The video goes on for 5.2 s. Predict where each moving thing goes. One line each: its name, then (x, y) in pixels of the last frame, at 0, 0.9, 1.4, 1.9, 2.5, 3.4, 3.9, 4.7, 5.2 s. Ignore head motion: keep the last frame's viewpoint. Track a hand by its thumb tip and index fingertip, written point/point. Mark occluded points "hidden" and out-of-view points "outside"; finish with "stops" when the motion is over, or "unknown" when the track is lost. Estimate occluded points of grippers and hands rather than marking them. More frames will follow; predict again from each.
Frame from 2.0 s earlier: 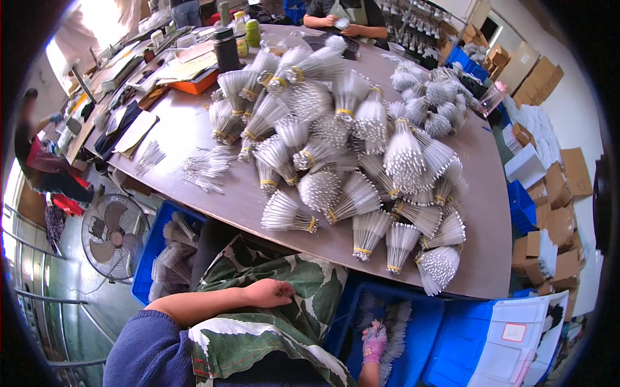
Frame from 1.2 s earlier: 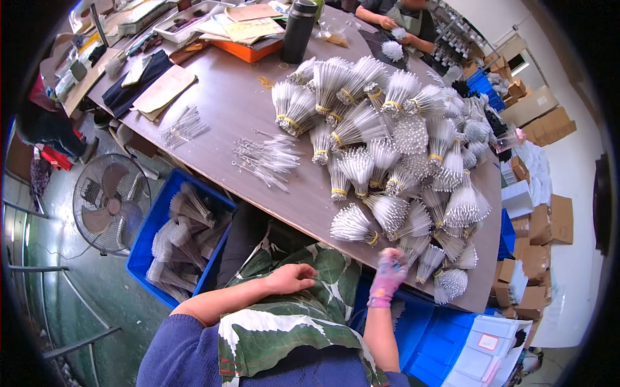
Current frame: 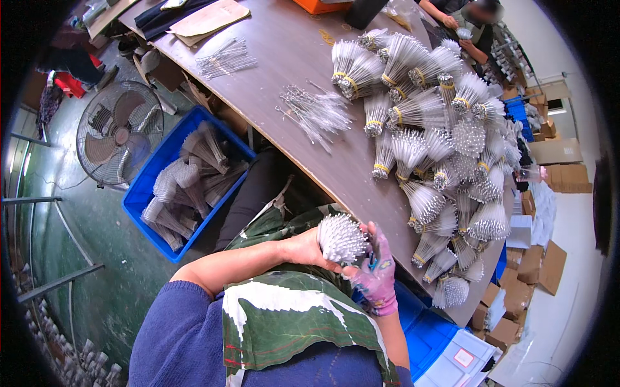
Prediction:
banded bundle of white-tipped wire brushes: (342, 239) (325, 246) (325, 255) (319, 241) (316, 240) (299, 233) (311, 244) (317, 254) (314, 247)
small blue-handled thread snips: (371, 253) (378, 239) (361, 247) (353, 244) (362, 232) (328, 211) (334, 212) (327, 224) (335, 228)
left hand: (341, 273)/(358, 237) (314, 271)/(339, 248) (310, 279)/(338, 262) (322, 272)/(333, 218) (316, 262)/(332, 243) (299, 254)/(315, 230) (311, 265)/(324, 237) (306, 274)/(323, 260) (305, 269)/(323, 253)
right hand: (348, 264)/(375, 224) (363, 238)/(359, 226) (348, 265)/(345, 231) (331, 253)/(341, 230) (347, 235)/(348, 226) (316, 220)/(313, 203) (323, 220)/(318, 207) (324, 234)/(321, 228) (329, 239)/(326, 229)

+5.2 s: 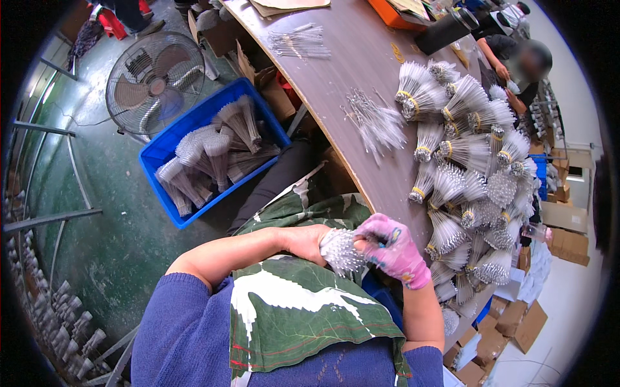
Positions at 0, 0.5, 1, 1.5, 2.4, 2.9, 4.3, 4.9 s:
banded bundle of white-tipped wire brushes: (342, 251) (340, 246) (340, 228) (340, 224) (344, 228) (344, 232) (342, 234) (342, 239)
small blue-handled thread snips: (370, 238) (361, 237) (419, 214) (394, 192) (368, 241) (363, 254) (359, 260) (359, 260)
left hand: (325, 269)/(344, 257) (327, 265)/(352, 248) (328, 252)/(346, 234) (333, 248)/(348, 228) (336, 239)/(342, 213) (329, 235)/(342, 211) (322, 232)/(338, 213) (324, 234)/(338, 218)
right hand: (362, 246)/(361, 237) (356, 243)/(357, 230) (406, 201)/(407, 201) (400, 164)/(405, 158) (374, 234)/(360, 246) (361, 239)/(357, 253) (360, 248)/(353, 263) (356, 255)/(359, 259)

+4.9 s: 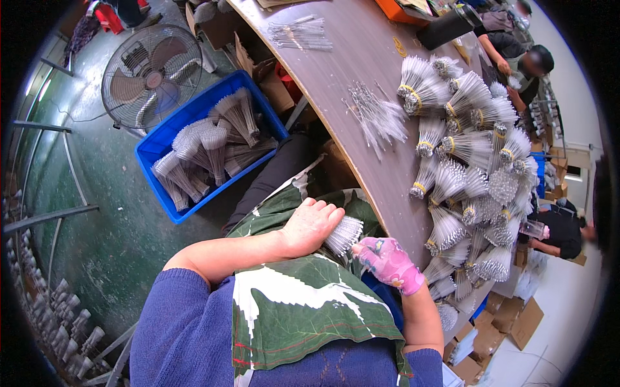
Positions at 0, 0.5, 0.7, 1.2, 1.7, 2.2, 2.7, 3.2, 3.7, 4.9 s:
banded bundle of white-tipped wire brushes: (342, 234) (342, 236) (342, 235) (337, 232) (340, 253) (344, 254) (344, 257) (341, 257) (325, 246) (339, 248)
small blue-handled thread snips: (359, 256) (358, 255) (358, 255) (360, 233) (367, 237) (373, 240) (378, 234) (371, 244) (345, 232) (356, 231)
left hand: (324, 229)/(338, 213) (323, 231)/(338, 215) (323, 231)/(338, 215) (318, 236)/(340, 214) (327, 251)/(346, 235) (348, 241)/(351, 237) (351, 239)/(350, 237) (350, 239)/(349, 237) (325, 233)/(328, 228) (338, 234)/(341, 233)
right hand: (357, 251)/(359, 255) (364, 252)/(360, 260) (363, 249)/(359, 260) (351, 233)/(352, 229) (353, 242)/(353, 234) (365, 243)/(365, 236) (367, 238)/(366, 231) (359, 248)/(361, 240) (336, 242)/(343, 229) (346, 231)/(345, 221)

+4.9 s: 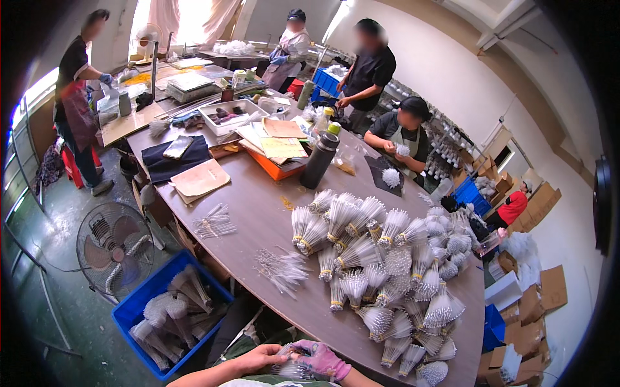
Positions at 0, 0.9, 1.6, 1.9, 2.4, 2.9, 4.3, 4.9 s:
right hand: (291, 354)/(290, 348) (293, 356)/(291, 350) (306, 341)/(302, 338) (297, 347)/(295, 344) (296, 354)/(295, 348) (293, 355)/(296, 351) (289, 350)/(290, 346) (296, 350)/(290, 353)

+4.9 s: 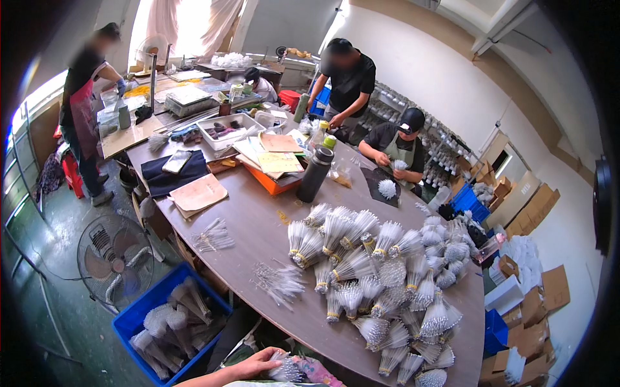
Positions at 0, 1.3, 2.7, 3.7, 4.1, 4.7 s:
small blue-handled thread snips: hidden (309, 362) (308, 375) (311, 378) stops
left hand: (280, 363)/(285, 357) (284, 378)/(291, 362) (285, 381)/(292, 362) (289, 386)/(292, 365) (288, 385)/(294, 364) (282, 382)/(289, 369)
right hand: (294, 360)/(288, 362) (306, 357)/(298, 360) (306, 372)/(308, 374) (306, 378)/(311, 380) (310, 371)/(309, 385) (310, 364)/(307, 382)

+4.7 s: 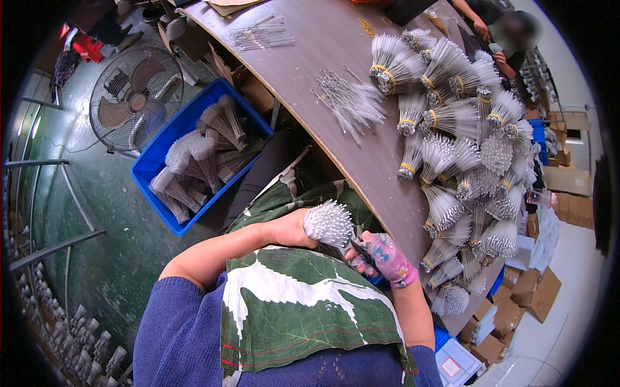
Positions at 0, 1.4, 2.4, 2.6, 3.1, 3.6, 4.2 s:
banded bundle of white-tipped wire brushes: (327, 223) (308, 192) (315, 193) stops
small blue-handled thread snips: (361, 251) (404, 231) (374, 200) (371, 201) (365, 215) (363, 216) (355, 224)
single thin wire brush: hidden (379, 216) (345, 205) (343, 207) (348, 214) stops
left hand: (319, 247)/(332, 230) (321, 218)/(324, 208) (330, 222)/(335, 205) (332, 224)/(339, 204) (331, 227)/(335, 210) (331, 231)/(335, 211) (328, 227)/(331, 207)
right hand: (364, 233)/(350, 257) (408, 212)/(409, 210) (354, 200)/(360, 191) (352, 203)/(354, 193) (368, 215)/(368, 201) (363, 217)/(364, 202) (367, 214)/(356, 213)

